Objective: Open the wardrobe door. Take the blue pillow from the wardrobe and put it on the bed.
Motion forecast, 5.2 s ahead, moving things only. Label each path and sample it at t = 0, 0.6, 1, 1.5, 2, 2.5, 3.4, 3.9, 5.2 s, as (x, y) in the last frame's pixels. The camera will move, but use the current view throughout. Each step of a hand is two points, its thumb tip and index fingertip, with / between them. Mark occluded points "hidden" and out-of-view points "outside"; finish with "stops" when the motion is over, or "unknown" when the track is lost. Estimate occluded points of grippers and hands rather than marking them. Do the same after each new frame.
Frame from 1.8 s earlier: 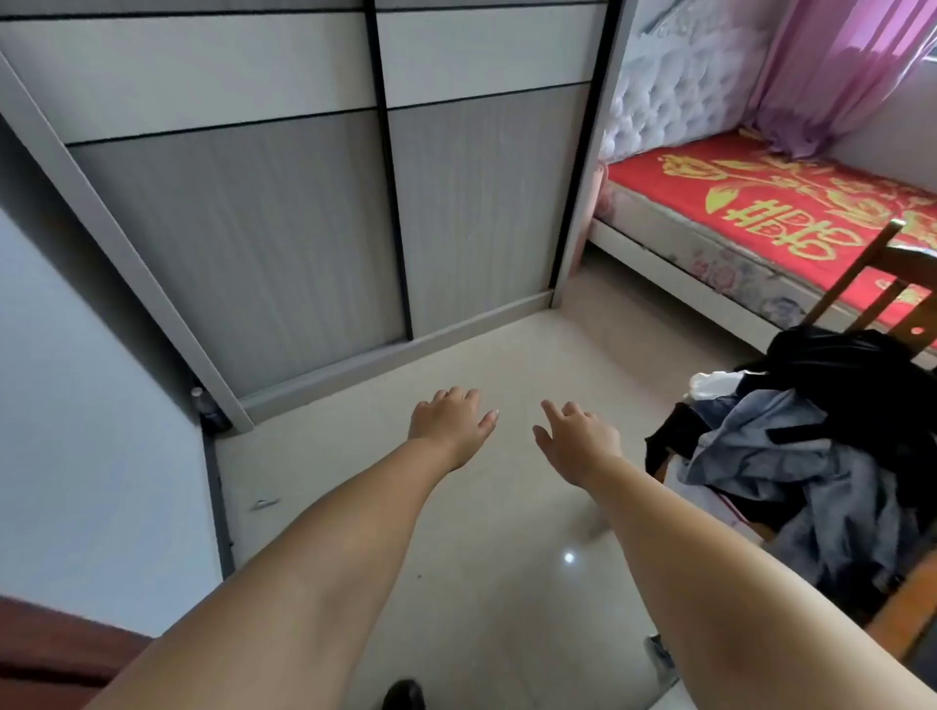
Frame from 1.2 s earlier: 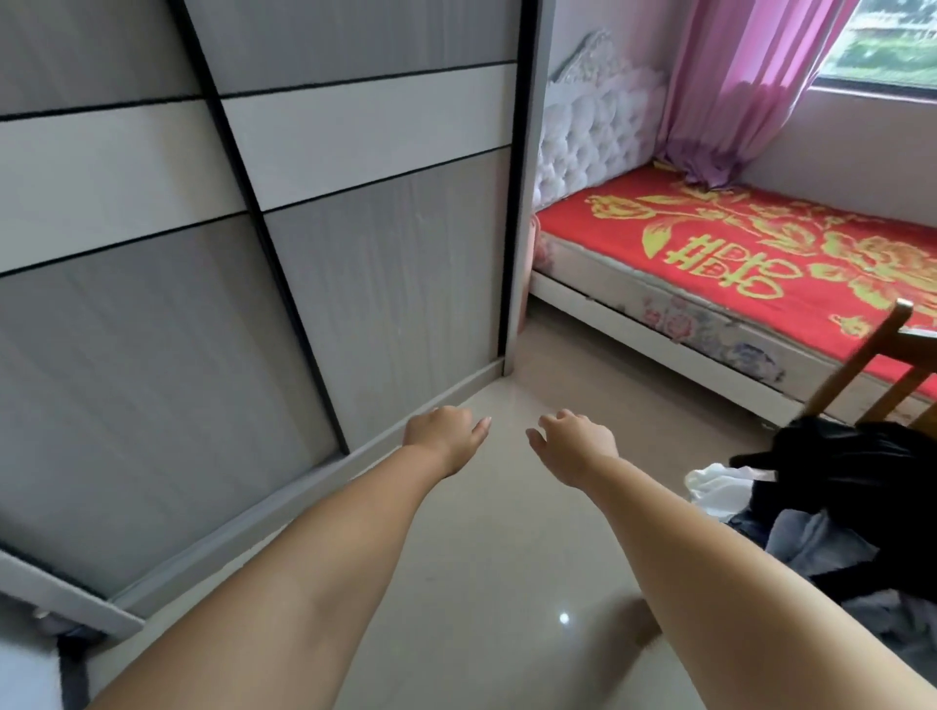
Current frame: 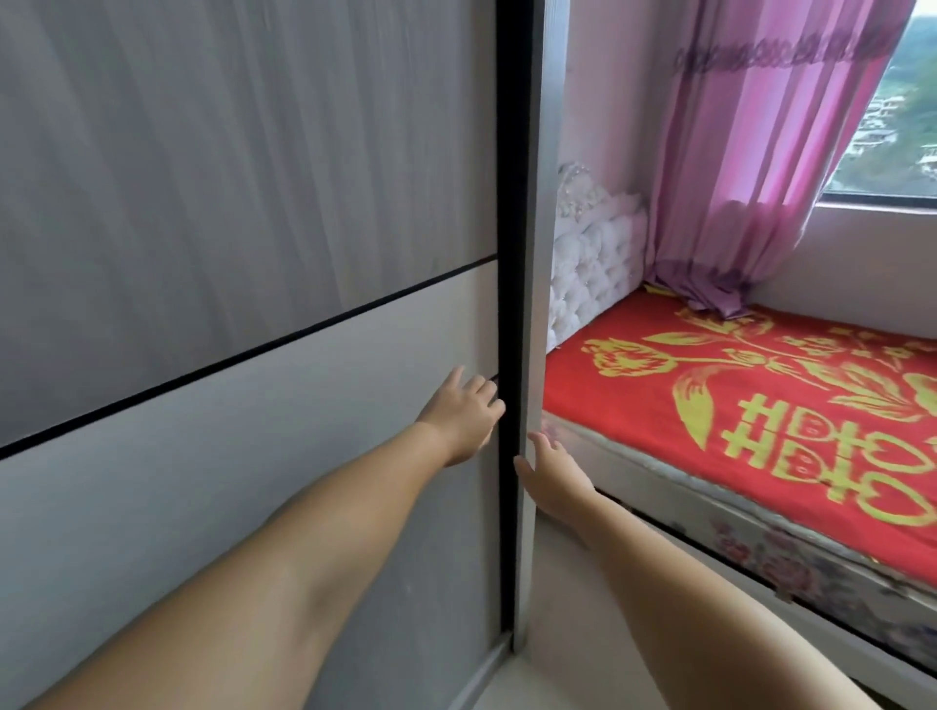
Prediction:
gray sliding wardrobe door with white band: (263, 381) (292, 360) (243, 385) (13, 483) outside outside outside stops
blue pillow with butterfly: hidden hidden hidden (331, 560) (331, 560) (331, 560) (331, 560) (331, 560) (342, 593)
left hand: (485, 420)/(486, 399) (490, 349)/(506, 325) (467, 362)/(475, 345) unknown
right hand: (519, 454)/(530, 435) (492, 374)/(504, 377) (469, 392)/(474, 394) (343, 494)/(343, 509) (166, 628)/(125, 605) outside (372, 554)/(365, 528) (346, 540)/(346, 519) (364, 560)/(366, 560)

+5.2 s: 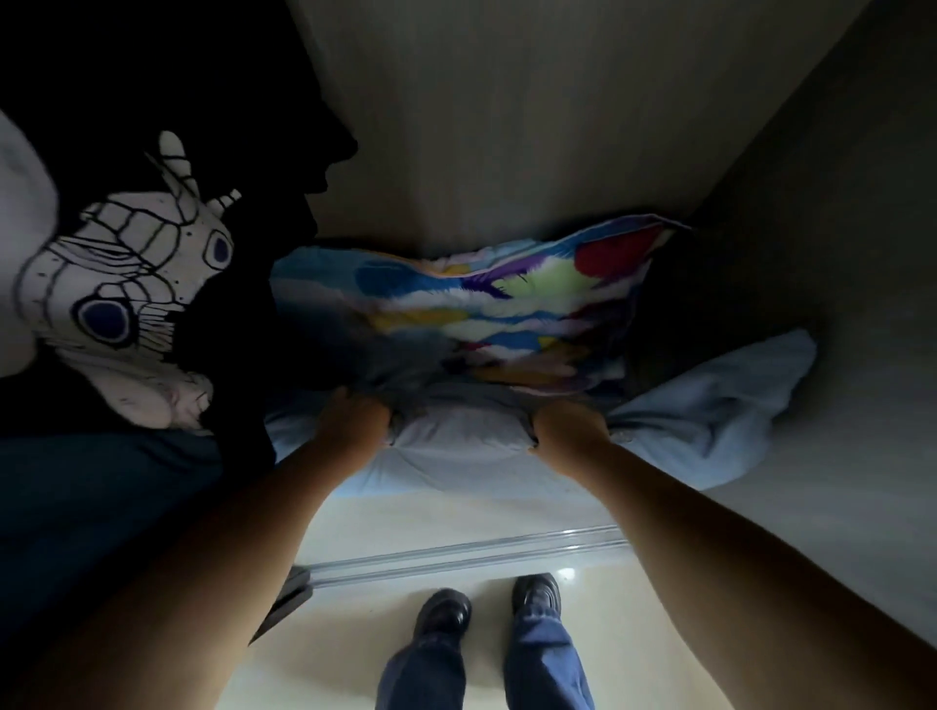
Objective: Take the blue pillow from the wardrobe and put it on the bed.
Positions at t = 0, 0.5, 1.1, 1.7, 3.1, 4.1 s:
blue pillow with butterfly: (490, 444) (558, 604) outside hidden hidden hidden
left hand: (375, 421)/(367, 415) (445, 451)/(443, 425) outside unknown
right hand: (545, 432)/(547, 421) (617, 657)/(643, 630) unknown

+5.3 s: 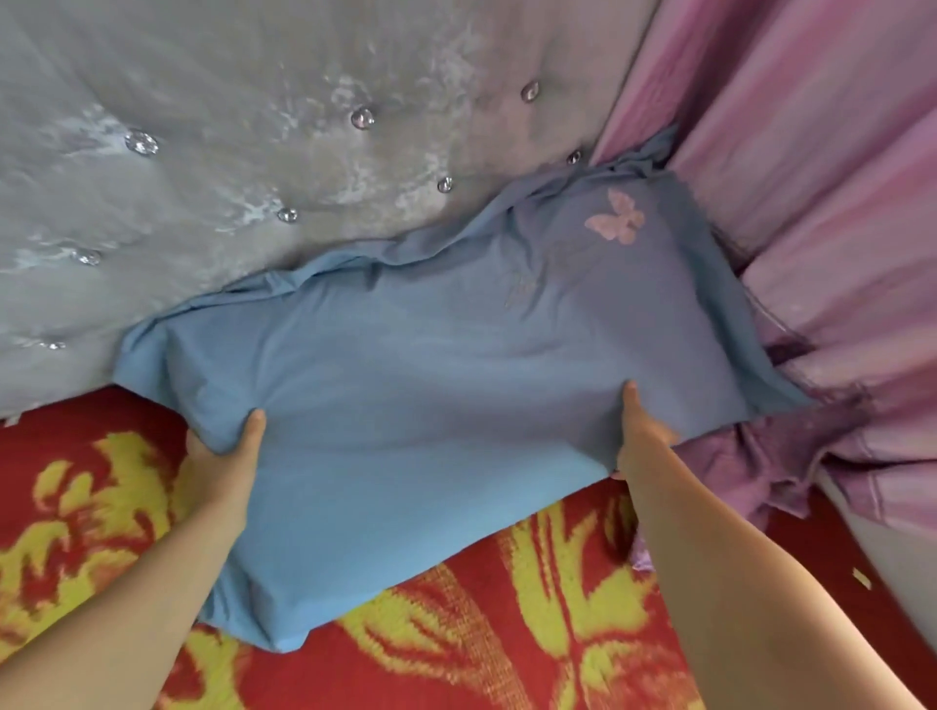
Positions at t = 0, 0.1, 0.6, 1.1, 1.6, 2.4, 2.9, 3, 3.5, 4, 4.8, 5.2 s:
blue pillow with butterfly: (447, 388) (451, 388) (550, 370) (527, 380) stops
left hand: (263, 411)/(216, 430) (268, 407)/(226, 421) (394, 406)/(335, 394) (387, 321)/(360, 261) unknown
right hand: (628, 383)/(670, 438) (622, 395)/(638, 435) (714, 402)/(717, 412) (581, 326)/(606, 272) unknown

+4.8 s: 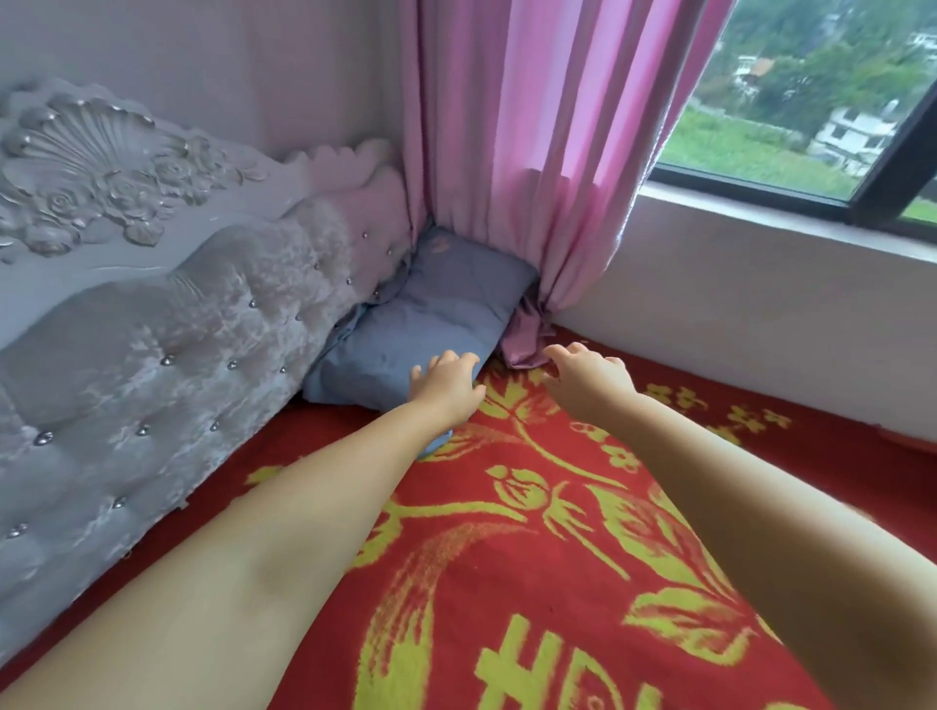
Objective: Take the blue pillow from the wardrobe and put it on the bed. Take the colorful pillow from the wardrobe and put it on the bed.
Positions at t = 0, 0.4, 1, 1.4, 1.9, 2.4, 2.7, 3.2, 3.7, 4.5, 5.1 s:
left hand: (479, 379)/(472, 357) (529, 444)/(511, 417) outside unknown
right hand: (547, 372)/(549, 352) (620, 423)/(603, 399) outside/(298, 676) unknown

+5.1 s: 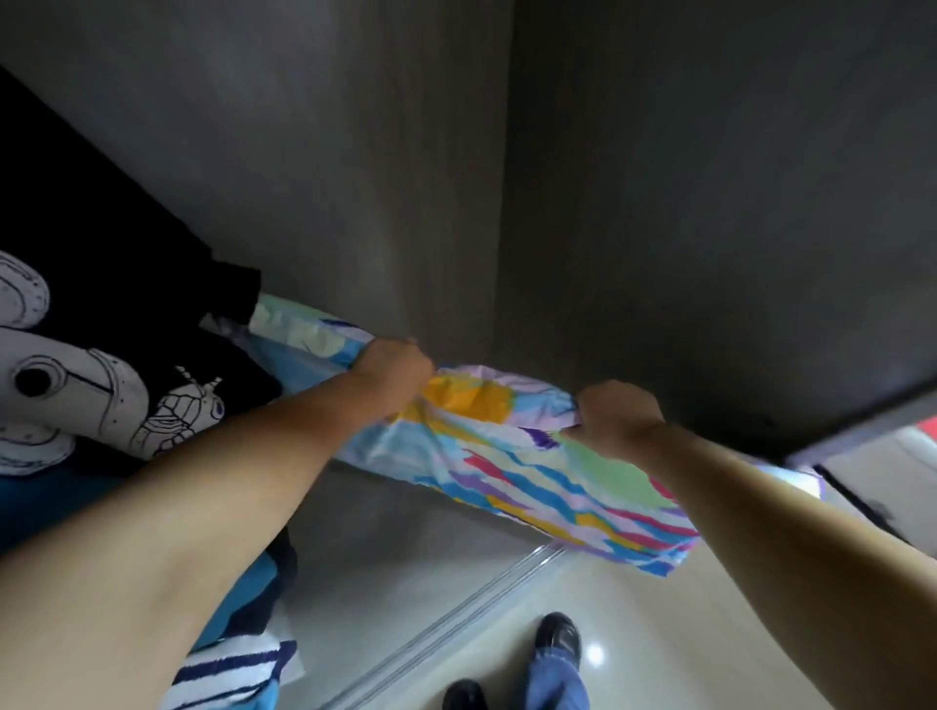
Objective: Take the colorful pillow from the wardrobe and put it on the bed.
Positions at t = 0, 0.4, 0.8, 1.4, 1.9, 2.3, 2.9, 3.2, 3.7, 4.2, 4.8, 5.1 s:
colorful feather-patterned pillow: (498, 454) (771, 631) outside outside outside outside (901, 274) (890, 285) (909, 212) (894, 219) stops
left hand: (411, 380)/(405, 374) (691, 503)/(674, 490) outside outside outside outside (861, 227)/(847, 218) (876, 227)/(848, 220) (875, 159)/(859, 158) (829, 200)/(804, 176) (932, 145)/(921, 132) outside
right hand: (558, 420)/(573, 402) outside outside outside outside outside outside outside outside outside outside outside

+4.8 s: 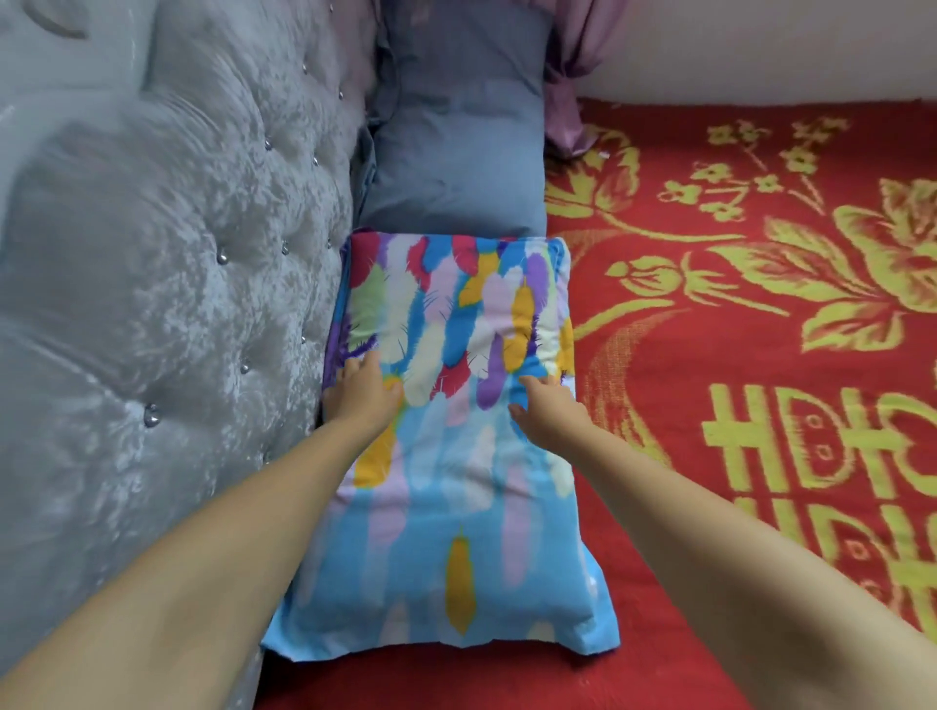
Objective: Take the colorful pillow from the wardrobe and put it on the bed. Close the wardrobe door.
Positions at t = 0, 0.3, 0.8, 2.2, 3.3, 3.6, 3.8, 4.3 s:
left hand: (400, 380)/(375, 352) (446, 274)/(423, 235) (615, 373)/(547, 333) unknown
right hand: (514, 401)/(523, 382) (538, 282)/(534, 241) (761, 352)/(730, 268) unknown

